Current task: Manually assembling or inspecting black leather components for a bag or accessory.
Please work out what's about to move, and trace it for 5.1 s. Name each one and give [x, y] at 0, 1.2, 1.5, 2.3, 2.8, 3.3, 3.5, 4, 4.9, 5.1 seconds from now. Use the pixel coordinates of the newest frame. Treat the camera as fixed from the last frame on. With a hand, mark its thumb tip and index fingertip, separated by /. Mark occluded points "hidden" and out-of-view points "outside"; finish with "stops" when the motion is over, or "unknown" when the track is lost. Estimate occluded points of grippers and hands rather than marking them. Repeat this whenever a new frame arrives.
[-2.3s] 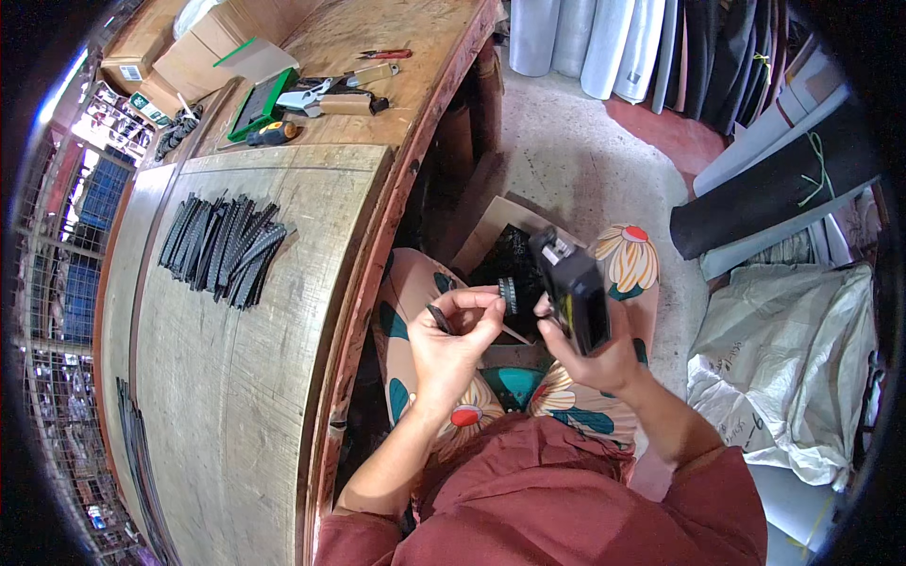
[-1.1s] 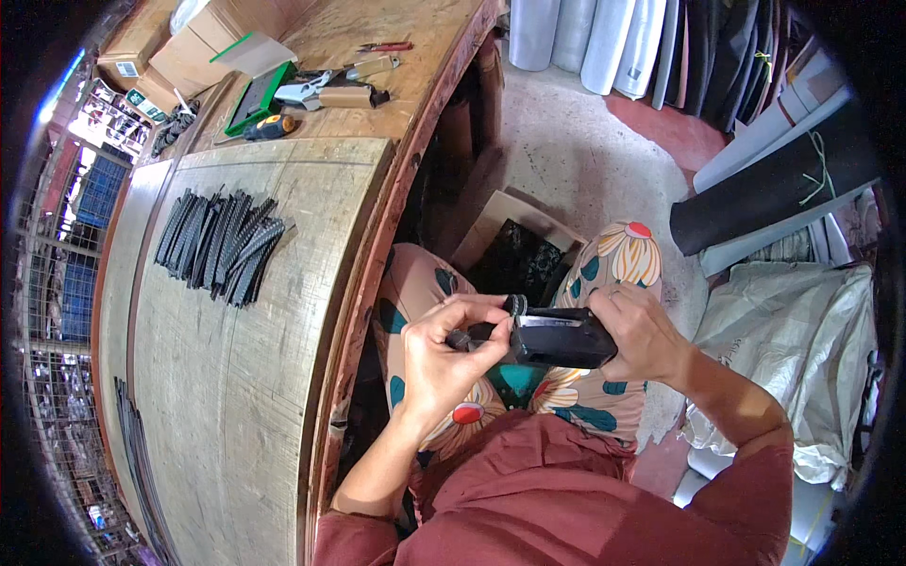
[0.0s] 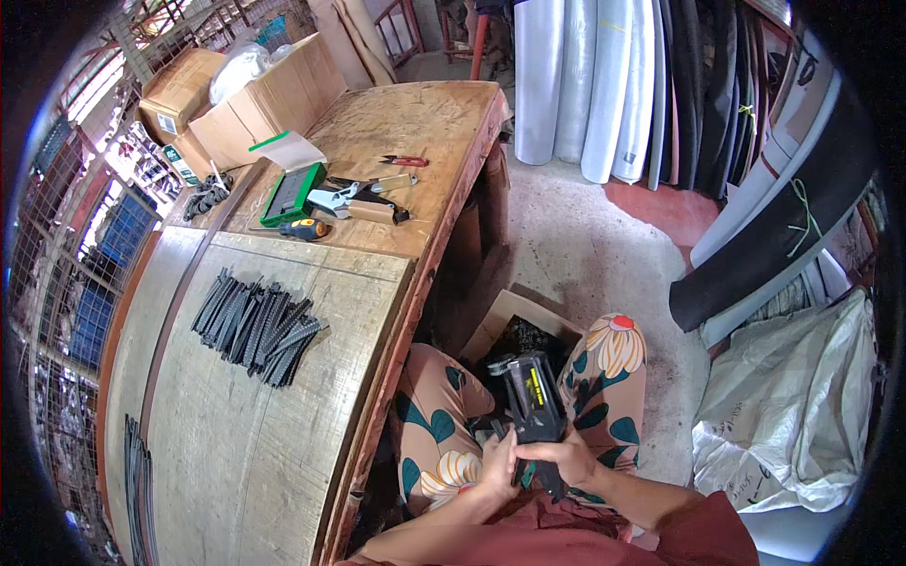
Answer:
black plier stapler: [537, 408] [580, 385] [571, 349] [600, 344] [587, 362] [575, 378] [581, 385] [580, 405] [556, 365] [554, 364]
black stitched leather strip: hidden [493, 372] [519, 387] [526, 397] [526, 388] stops
left hand: [506, 414]/[521, 426] [507, 366]/[496, 341] [512, 398]/[516, 352] [491, 400]/[508, 425] [497, 410]/[503, 409] [499, 399]/[502, 396] [492, 387]/[495, 382] [499, 386]/[503, 383] [508, 396]/[510, 390] [510, 399]/[510, 394]
right hand: [518, 451]/[515, 448] [552, 416]/[549, 409] [538, 387]/[543, 371] [562, 375]/[565, 358] unknown

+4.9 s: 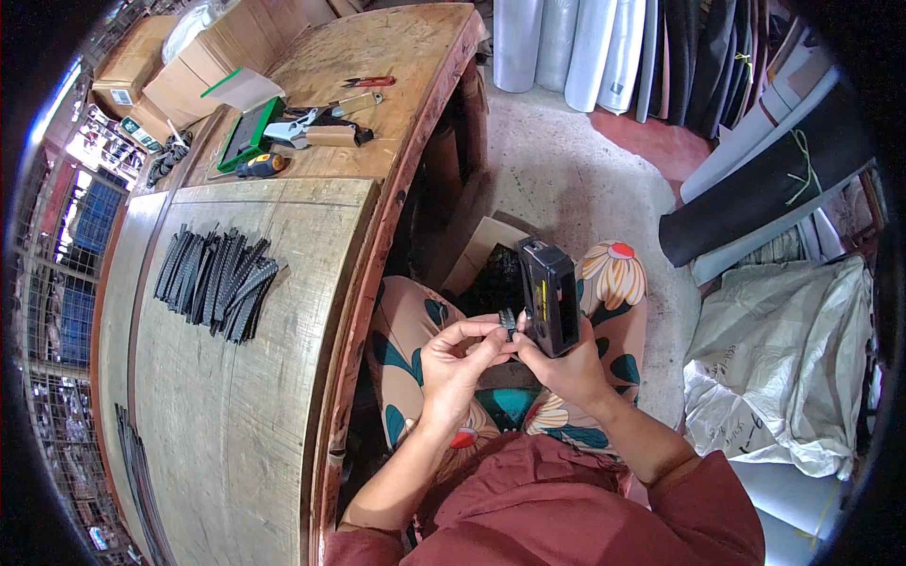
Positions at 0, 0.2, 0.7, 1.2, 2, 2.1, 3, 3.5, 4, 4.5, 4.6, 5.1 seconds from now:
black plier stapler: [549, 297] [548, 297] [551, 297] [550, 357] [547, 363] [547, 364] [537, 369] [537, 342] [549, 350] [556, 345] [563, 336] [583, 267]
black stitched leather strip: [508, 323] [508, 324] [507, 324] [490, 334] [500, 335] [500, 335] [504, 312] [501, 288] [496, 274] hidden hidden hidden
left hand: [496, 333]/[498, 327] [499, 337]/[499, 331] [500, 337]/[498, 331] [482, 345]/[480, 337] [492, 356]/[491, 346] [493, 356]/[492, 345] [498, 361]/[541, 355] [485, 289]/[506, 268] [477, 270]/[504, 252] [463, 278]/[462, 260] [454, 286]/[465, 269] [504, 346]/[483, 298]
right hand: [519, 339]/[524, 316] [518, 342]/[525, 318] [519, 341]/[525, 319] [587, 372]/[580, 333] [589, 374]/[580, 335] [589, 373]/[580, 334] [507, 418]/[506, 391] [513, 387]/[510, 379] [527, 395]/[524, 383] [534, 388]/[523, 374] [539, 376]/[525, 360] [590, 280]/[560, 273]

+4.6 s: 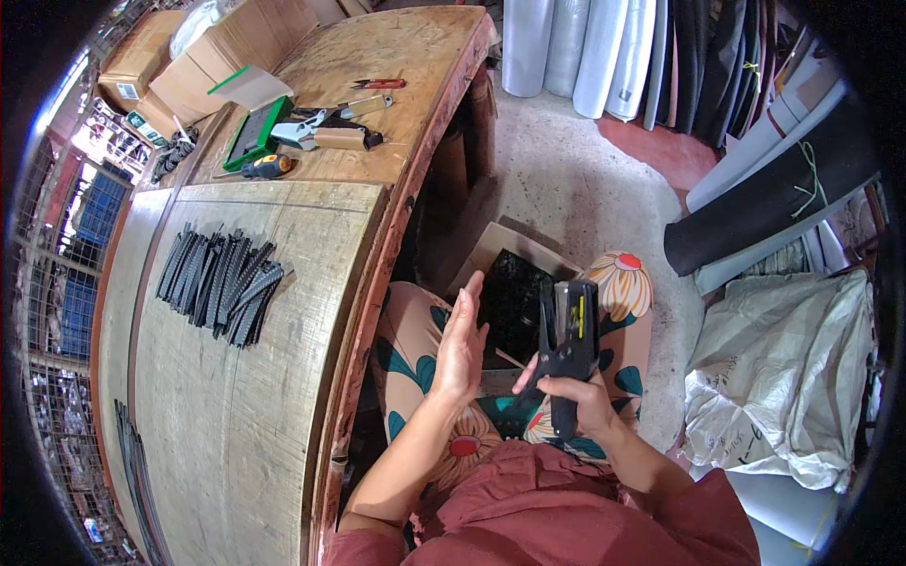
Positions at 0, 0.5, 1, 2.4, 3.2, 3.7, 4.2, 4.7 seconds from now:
black plier stapler: [569, 347] [592, 278] [588, 272] [608, 272] stops
left hand: [461, 294]/[472, 276] [509, 354]/[489, 305] [530, 375]/[520, 316] [528, 370]/[529, 315] [524, 380]/[532, 318] [528, 389]/[530, 322] [529, 388]/[530, 321] [530, 379]/[533, 316]
right hand: [545, 387]/[530, 369] [598, 291]/[568, 283] [601, 288]/[573, 282] [621, 289]/[592, 279] [609, 296]/[579, 283] stops

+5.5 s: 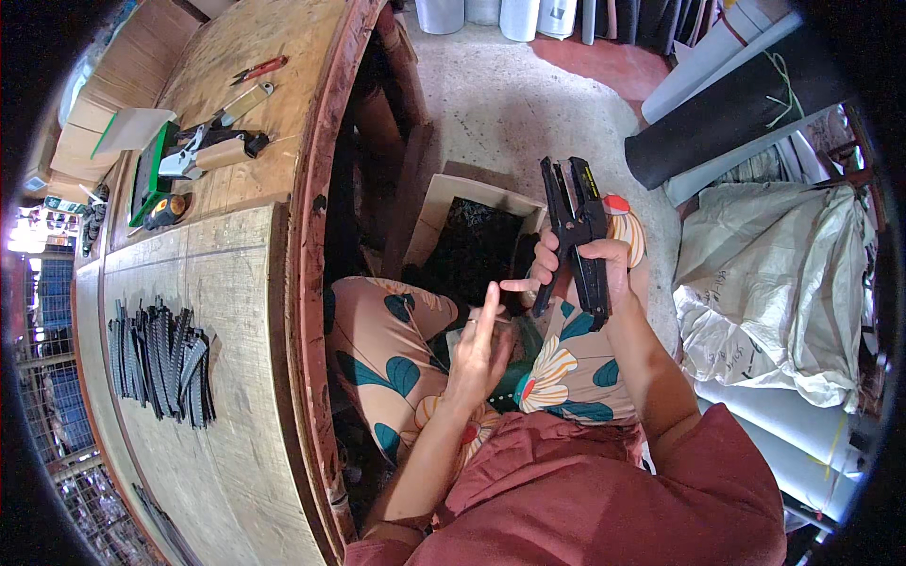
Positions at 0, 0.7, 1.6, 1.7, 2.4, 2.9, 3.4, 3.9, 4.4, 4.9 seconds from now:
black plier stapler: [576, 229] [564, 234] [556, 244] stops
bunch of black leather strips: hidden hidden hidden hidden [194, 359] [209, 365] [206, 363] [225, 370] [227, 371] [175, 449]
left hand: [506, 336]/[494, 283] [497, 336]/[488, 282] [486, 350]/[473, 296] [490, 361]/[482, 306] [190, 374]/[175, 367] [213, 399]/[192, 389] [229, 382]/[172, 353] [232, 390]/[199, 365] [233, 391]/[202, 364] [164, 421]/[149, 409]
right hand: [594, 250]/[554, 240] [577, 267]/[537, 257] [556, 269]/[509, 269] [562, 271]/[519, 269] [557, 269]/[528, 268] [558, 277]/[524, 270] stops

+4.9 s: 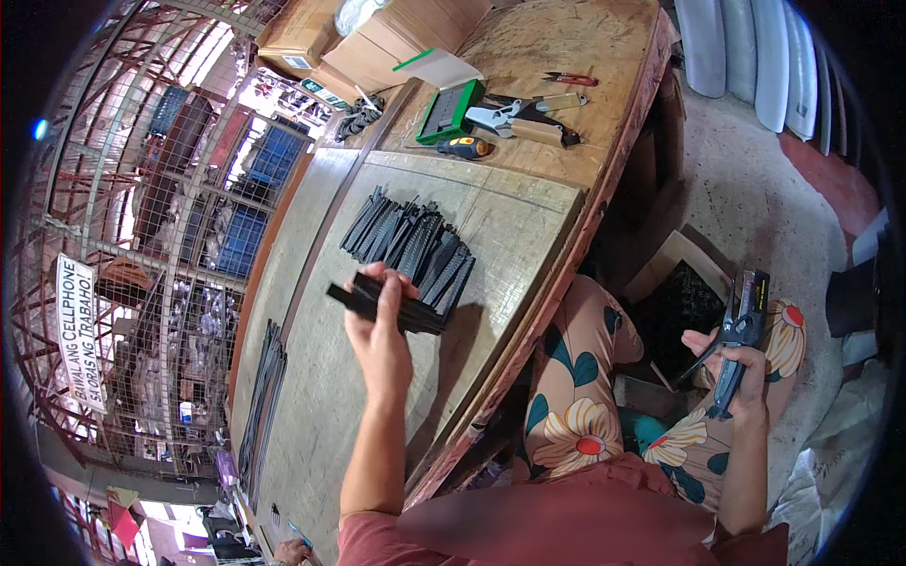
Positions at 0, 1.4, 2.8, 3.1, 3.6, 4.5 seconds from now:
black plier stapler: [742, 331] [729, 340] [694, 339] [717, 384] [705, 384] [699, 363]
bunch of black leather strips: [389, 306] [618, 412] [611, 437] [601, 352] [614, 366] [614, 372]
black stitched leather strip: hidden hidden [659, 423] [650, 381] [663, 379] [661, 375]
left hand: [399, 282]/[386, 268] [641, 406]/[651, 399] [637, 441]/[640, 432] [642, 362]/[641, 366] [652, 372]/[651, 379] [652, 379]/[652, 376]
right hand: [731, 353]/[714, 336] [703, 372]/[696, 350] [661, 379]/[667, 368] [665, 406]/[678, 375] [663, 406]/[677, 380] [662, 393]/[678, 374]

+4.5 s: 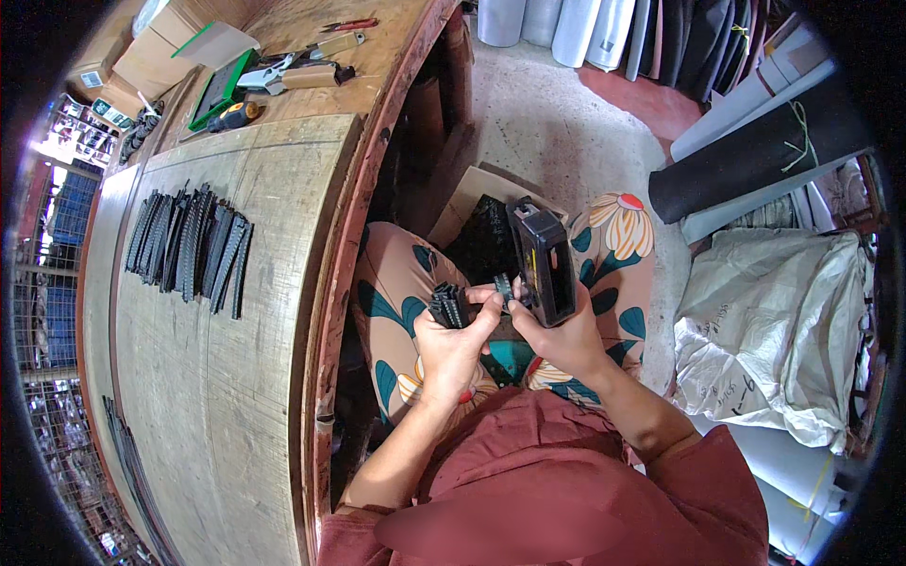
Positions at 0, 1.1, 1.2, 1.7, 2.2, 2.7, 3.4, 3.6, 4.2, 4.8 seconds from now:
black plier stapler: [542, 263] [530, 333] [529, 333] [534, 324] [537, 339] [536, 279] [579, 284] [592, 277] [583, 246] [644, 242]
bunch of black leather strips: [449, 306] [429, 334] [431, 335] [415, 327] [426, 297] [437, 271] [452, 259] [469, 280] [467, 310] [449, 318]
black stitched leather strip: [504, 290] [475, 311] [475, 310] [482, 300] [488, 291] [492, 238] hidden hidden hidden hidden
left hand: [495, 297]/[494, 295] [462, 331]/[458, 324] [463, 331]/[458, 324] [458, 308]/[459, 311] [502, 295]/[520, 319] [461, 251]/[474, 243] [472, 224]/[475, 223] [474, 249]/[480, 244] [493, 293]/[497, 300] [456, 289]/[469, 301]
right hand: [513, 308]/[522, 283] [578, 338]/[568, 302] [577, 339]/[568, 303] [572, 336]/[566, 303] [503, 391]/[499, 359] [518, 332]/[515, 325] [555, 324]/[548, 314] [565, 314]/[550, 297] [552, 287]/[540, 267] [641, 267]/[611, 241]

